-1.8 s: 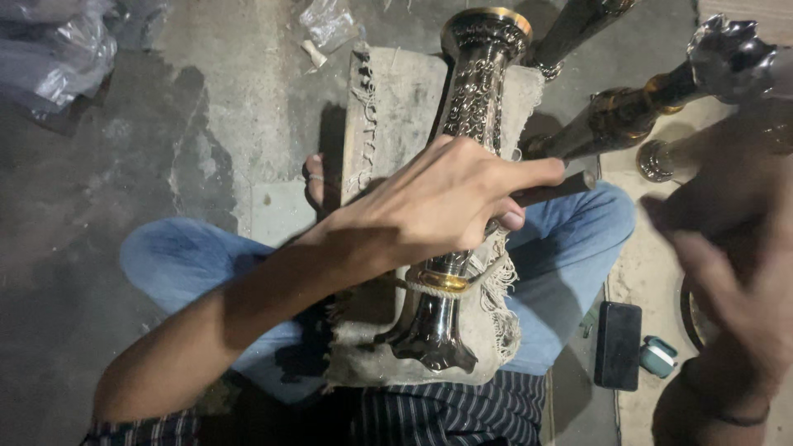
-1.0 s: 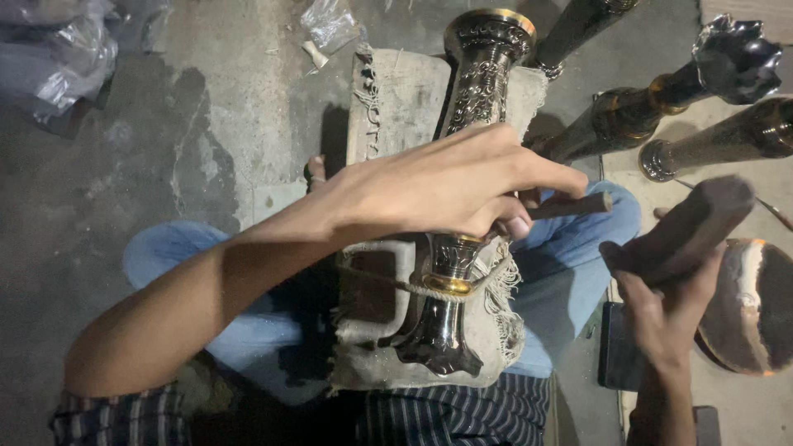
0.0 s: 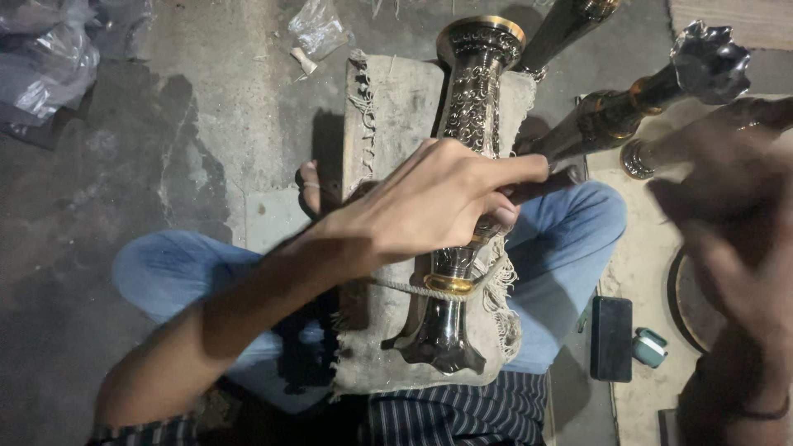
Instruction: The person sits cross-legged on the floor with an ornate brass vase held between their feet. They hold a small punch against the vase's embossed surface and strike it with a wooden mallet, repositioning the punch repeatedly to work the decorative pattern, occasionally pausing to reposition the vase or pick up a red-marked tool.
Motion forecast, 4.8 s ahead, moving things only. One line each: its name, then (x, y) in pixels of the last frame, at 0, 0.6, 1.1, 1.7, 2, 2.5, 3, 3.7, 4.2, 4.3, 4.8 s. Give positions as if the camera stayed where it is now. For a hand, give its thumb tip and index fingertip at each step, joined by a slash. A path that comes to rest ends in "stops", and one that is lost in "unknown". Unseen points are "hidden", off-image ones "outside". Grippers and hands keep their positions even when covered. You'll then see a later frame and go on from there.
small metal punch: (538, 186) (502, 186) (530, 196) (538, 224) (532, 194) (533, 196) (504, 180) (464, 177) (494, 186) (495, 197) (497, 189)
wooden block mallet: (725, 173) (654, 112) (710, 177) (662, 241) (663, 222) (666, 201) (690, 138) (594, 117) (693, 146) (645, 177) (643, 205)
left hand: (484, 186)/(554, 163) (465, 212)/(503, 170) (483, 188)/(538, 180) (496, 203)/(566, 202) (496, 211)/(549, 185) (493, 205)/(548, 188) (473, 176)/(518, 150) (444, 196)/(457, 175) (459, 191)/(494, 171) (468, 200)/(501, 189) (465, 186)/(514, 172)
right hand: (678, 232)/(708, 157) (658, 192)/(668, 131) (652, 222)/(679, 189) (628, 235)/(663, 212) (603, 252)/(652, 205) (644, 234)/(668, 202) (633, 179)/(626, 124) (619, 142)/(596, 87) (631, 181)/(622, 131) (640, 204)/(634, 156) (615, 247)/(652, 192)

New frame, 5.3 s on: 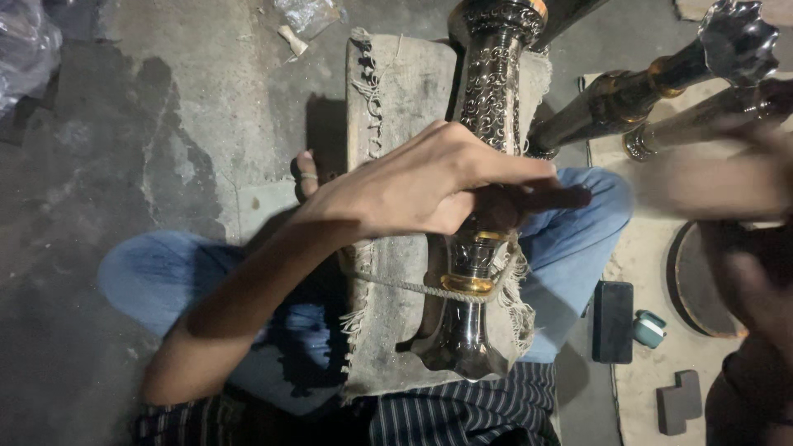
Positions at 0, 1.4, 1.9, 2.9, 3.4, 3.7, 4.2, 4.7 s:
small metal punch: (543, 198) (468, 182) (491, 193) (455, 190) (436, 182) (437, 184) (467, 196) (446, 193)
wooden block mallet: (712, 186) (700, 56) (635, 174) (574, 141) (521, 101) (527, 73) (633, 85) (608, 82)
left hand: (464, 191)/(549, 178) (458, 193)/(487, 169) (485, 210)/(505, 202) (467, 207)/(485, 197) (436, 191)/(448, 196) (437, 190)/(450, 169) (457, 220)/(477, 199) (442, 211)/(461, 178)
right hand: (703, 222)/(706, 157) (650, 146)/(619, 83) (656, 183)/(665, 112) (628, 114)/(602, 72) (581, 134)/(547, 35) (610, 102)/outside (624, 141)/(584, 60) (606, 129)/(625, 20)

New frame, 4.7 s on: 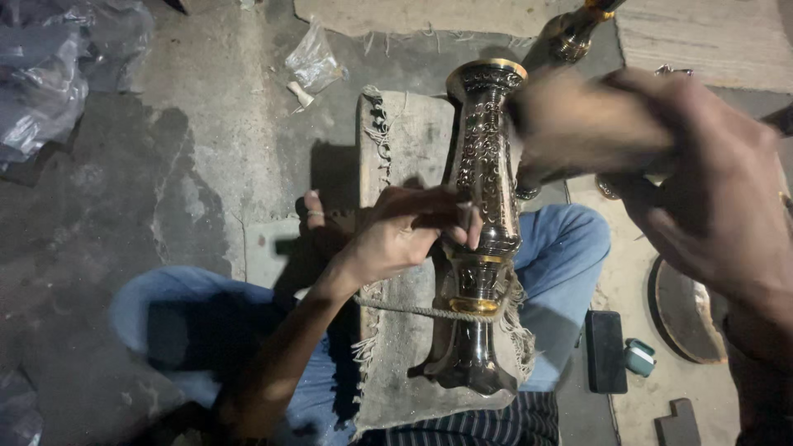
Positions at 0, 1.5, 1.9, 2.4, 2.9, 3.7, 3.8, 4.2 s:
small metal punch: (467, 216) (392, 158) (491, 176) (571, 176) (577, 179) (605, 183) (604, 184) (587, 176)
wooden block mallet: (595, 126) (609, 99) (605, 217) (687, 148) (699, 67) (708, 139) (781, 99) (706, 107)
left hand: (462, 231)/(481, 201) (416, 177)/(412, 164) (520, 203)/(509, 188) (578, 208)/(574, 184) (570, 210)/(568, 181) (571, 203)/(605, 166) (570, 207)/(600, 169) (562, 200)/(581, 174)
right hand: (595, 161)/(603, 84) (613, 165)/(631, 70) (571, 247)/(599, 204) (633, 191)/(667, 143) (702, 144)/(688, 65) (687, 170)/(712, 110) (692, 169)/(723, 100) (695, 168)/(682, 105)

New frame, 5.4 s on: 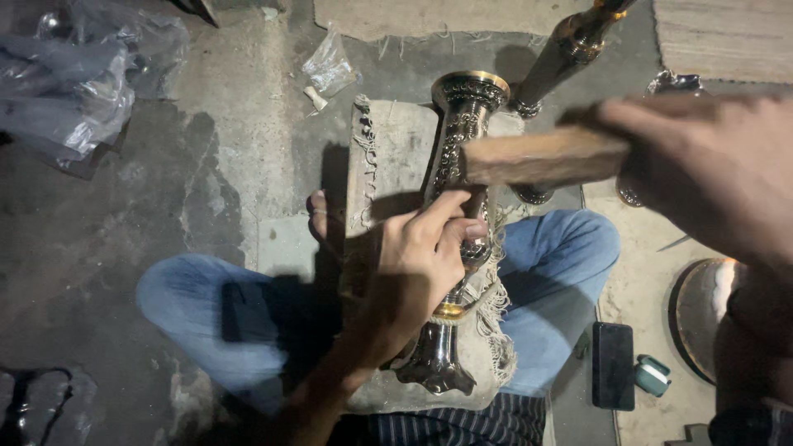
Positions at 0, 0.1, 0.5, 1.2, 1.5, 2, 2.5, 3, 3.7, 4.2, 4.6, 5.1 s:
small metal punch: (475, 207) (474, 199) (431, 209) (303, 310) (290, 315) (307, 269) (434, 205) (466, 184) (492, 176) (507, 183) (495, 183) (464, 190)
wooden block mallet: (551, 157) (574, 107) (586, 195) (617, 285) (607, 299) (597, 295) (625, 245) (586, 117) (549, 113) (673, 96) (591, 127) (547, 77)
left hand: (463, 219)/(471, 194) (461, 223)/(466, 210) (436, 222)/(439, 214) (325, 317)/(312, 304) (311, 325)/(299, 309) (333, 284)/(318, 267) (467, 222)/(458, 209) (486, 199)/(483, 201) (491, 202)/(487, 198) (480, 196)/(501, 172) (475, 202)/(494, 175) (457, 207)/(466, 197)
right hand: (613, 178)/(581, 117) (611, 166)/(582, 89) (627, 244)/(615, 166) (585, 304)/(599, 295) (581, 321)/(608, 301) (571, 318)/(608, 297) (577, 244)/(600, 227) (574, 159)/(596, 121) (620, 136)/(599, 67) (639, 151)/(658, 95) (620, 162)/(621, 104) (608, 122)/(600, 25)

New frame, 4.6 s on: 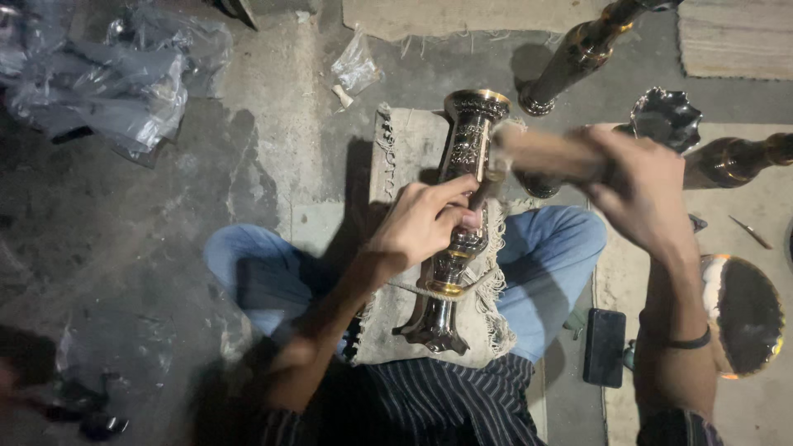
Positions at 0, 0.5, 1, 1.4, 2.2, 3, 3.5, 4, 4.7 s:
small metal punch: (481, 196) (455, 202) (433, 201) (440, 186) (465, 191) (443, 189) (432, 190) (426, 202) (411, 195)
wooden block mallet: (558, 155) (515, 126) (504, 119) (464, 96) (533, 153) (511, 56) (451, 103) (436, 161) (417, 91)
left hand: (465, 210)/(481, 190) (449, 215)/(456, 207) (445, 212)/(441, 209) (442, 200)/(445, 204) (456, 207)/(468, 194) (442, 201)/(446, 197) (436, 200)/(438, 205) (432, 210)/(433, 212) (422, 209)/(420, 203)
right hand: (579, 182)/(579, 139) (558, 159)/(549, 95) (562, 156)/(536, 91) (528, 128)/(491, 76) (575, 164)/(561, 117) (528, 115)/(520, 45) (519, 127)/(485, 86) (505, 142)/(466, 94) (494, 113)/(457, 51)

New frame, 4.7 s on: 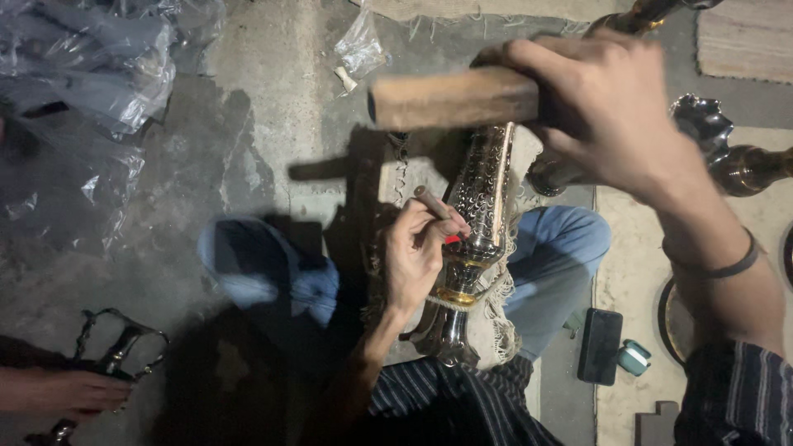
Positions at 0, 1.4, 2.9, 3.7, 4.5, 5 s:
small metal punch: (437, 208) (454, 205) (440, 196) (447, 197) (417, 202) (411, 203)
wooden block mallet: (458, 99) (489, 133) (468, 76) (479, 133) (410, 128) (405, 135)
left hand: (448, 223)/(448, 219) (455, 217)/(461, 215) (449, 212)/(447, 213) (441, 205)/(456, 190) (426, 210)/(427, 205) (428, 213)/(423, 207)
right hand: (542, 129)/(512, 59) (540, 159)/(529, 97) (536, 115)/(495, 59) (544, 145)/(520, 85) (486, 94)/(432, 71) (493, 108)/(464, 99)

